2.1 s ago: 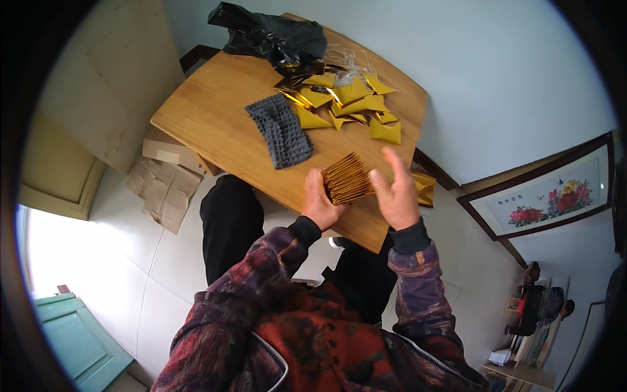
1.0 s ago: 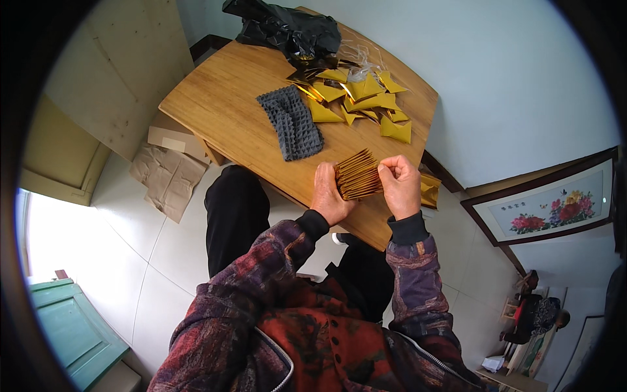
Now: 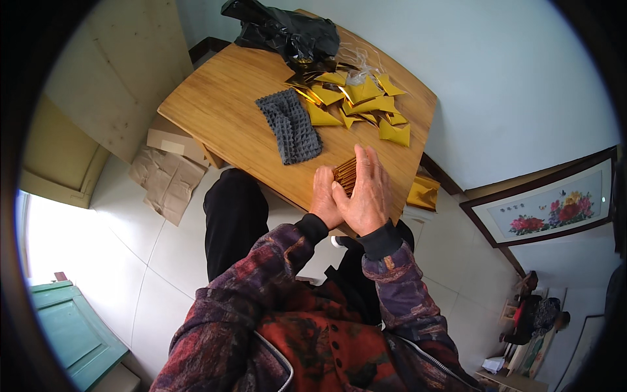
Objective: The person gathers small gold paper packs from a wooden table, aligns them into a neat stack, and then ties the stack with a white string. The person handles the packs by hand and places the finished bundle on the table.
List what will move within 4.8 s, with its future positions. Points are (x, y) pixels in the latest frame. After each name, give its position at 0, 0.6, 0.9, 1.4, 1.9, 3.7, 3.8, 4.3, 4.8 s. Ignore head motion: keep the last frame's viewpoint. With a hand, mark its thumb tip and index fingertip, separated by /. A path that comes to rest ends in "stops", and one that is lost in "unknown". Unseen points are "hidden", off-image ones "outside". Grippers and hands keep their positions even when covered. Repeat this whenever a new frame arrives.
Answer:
left hand: (356, 195)/(341, 174) (349, 191)/(341, 172) (350, 191)/(341, 172) (352, 197)/(343, 179) (343, 196)/(339, 174) (331, 199)/(329, 173) (332, 201)/(331, 174) (347, 214)/(342, 178) (364, 189)/(344, 152)
right hand: (337, 185)/(363, 145) (343, 189)/(381, 150) (340, 190)/(376, 150) (361, 204)/(369, 178) (332, 201)/(337, 180) (373, 193)/(368, 176) (374, 192)/(369, 175) (374, 191)/(369, 169) (368, 190)/(367, 167)

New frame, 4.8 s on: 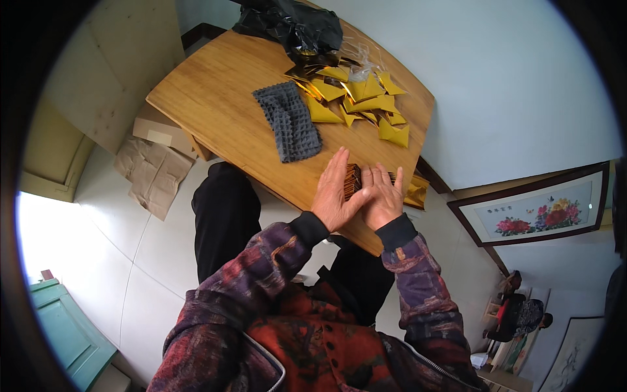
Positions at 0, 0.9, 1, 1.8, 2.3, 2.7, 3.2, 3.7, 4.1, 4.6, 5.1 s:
stack of folded gold paper packs: (354, 181) (356, 187) (355, 186) (351, 186) (352, 188) (349, 188) (348, 188) (348, 188) (353, 186) (371, 190) (348, 191)
left hand: (365, 191)/(345, 151) (365, 213)/(354, 155) (358, 211)/(355, 158) (351, 198)/(348, 177) (350, 196)/(347, 182) (343, 202)/(342, 167) (341, 224)/(332, 182) unknown
right hand: (366, 190)/(366, 167) (365, 195)/(366, 170) (366, 196)/(366, 171) (365, 198)/(363, 180) (363, 200)/(363, 179) (361, 200)/(360, 181) (359, 202)/(360, 180) (360, 202)/(362, 180) (359, 204)/(364, 182) (338, 203)/(343, 177) (324, 200)/(328, 183)

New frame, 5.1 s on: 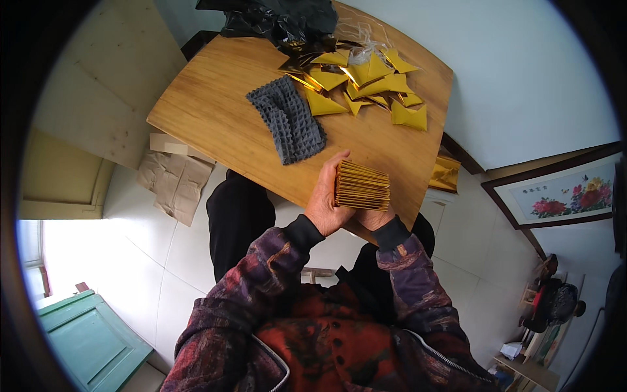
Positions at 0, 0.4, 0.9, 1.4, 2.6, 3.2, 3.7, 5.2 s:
stack of folded gold paper packs: (362, 186) (363, 187) (361, 182) (384, 185) (374, 188) (361, 213) (356, 175) (348, 181)
left hand: (359, 200)/(348, 156) (363, 198)/(348, 156) (358, 203)/(350, 156) (374, 234)/(355, 174) (349, 208)/(343, 180) (347, 221)/(358, 201) (330, 198)/(330, 135) (338, 202)/(347, 182)
right hand: (339, 197)/(342, 179) (343, 193)/(345, 177) (341, 190)/(343, 176) (386, 193)/(369, 176) (353, 291)/(357, 259) (348, 226)/(366, 192) (351, 198)/(363, 173) (347, 200)/(360, 177)

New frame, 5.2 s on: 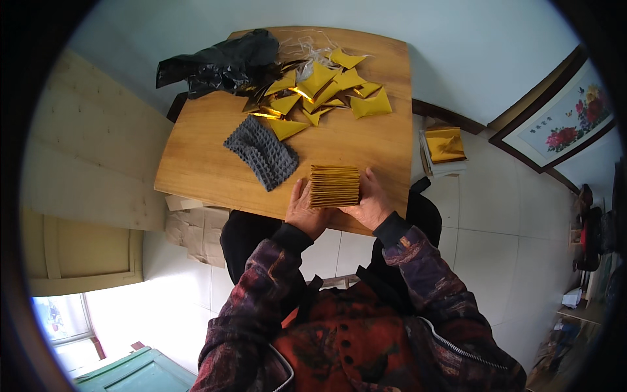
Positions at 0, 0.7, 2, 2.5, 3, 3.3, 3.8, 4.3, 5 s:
left hand: (333, 208)/(335, 187) (348, 220)/(343, 159) (339, 206)/(343, 158) (352, 212)/(341, 152) (342, 208)/(325, 147) (277, 183)/(296, 159) (297, 183)/(306, 157) (337, 201)/(337, 184) (340, 201)/(345, 191)

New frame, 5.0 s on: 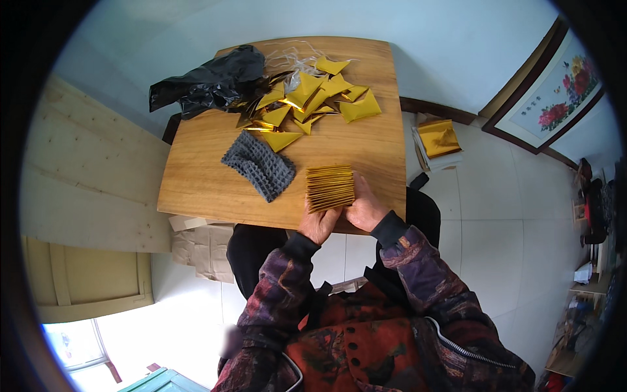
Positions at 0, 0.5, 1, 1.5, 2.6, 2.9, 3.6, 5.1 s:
stack of folded gold paper packs: (330, 187) (329, 187) (331, 188) (327, 188) (324, 188) (326, 188) (332, 188) (345, 191)
left hand: (340, 205)/(343, 194) (338, 206)/(341, 196) (339, 207)/(339, 192) (335, 207)/(340, 193) (299, 184)/(297, 186) (333, 209)/(309, 159) (325, 202)/(324, 169) (340, 213)/(323, 190)
right hand: (340, 202)/(334, 181) (335, 202)/(332, 179) (336, 202)/(332, 180) (338, 198)/(334, 182) (330, 207)/(334, 178) (331, 209)/(336, 178) (328, 208)/(337, 184) (359, 214)/(360, 161)

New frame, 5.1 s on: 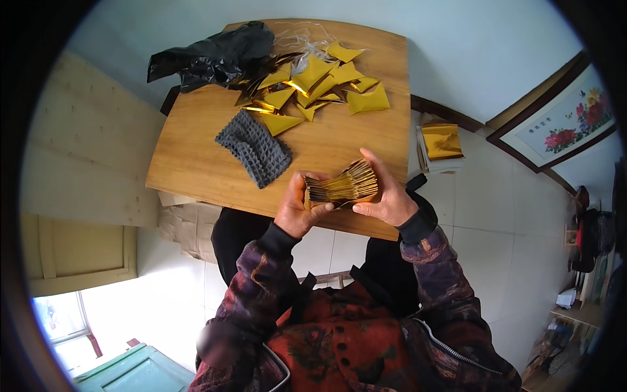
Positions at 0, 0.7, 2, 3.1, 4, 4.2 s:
stack of folded gold paper packs: (342, 186) (338, 193) (335, 189) (323, 216) (325, 214) (326, 208)
left hand: (334, 208)/(320, 182) (327, 214)/(317, 179) (330, 207)/(317, 181) (310, 207)/(318, 203) (311, 207)/(318, 208) (316, 201)/(318, 197)
right hand: (354, 212)/(362, 156) (349, 211)/(351, 173) (343, 207)/(349, 182) (331, 208)/(328, 213) (334, 210)/(329, 208) (334, 203)/(332, 204)

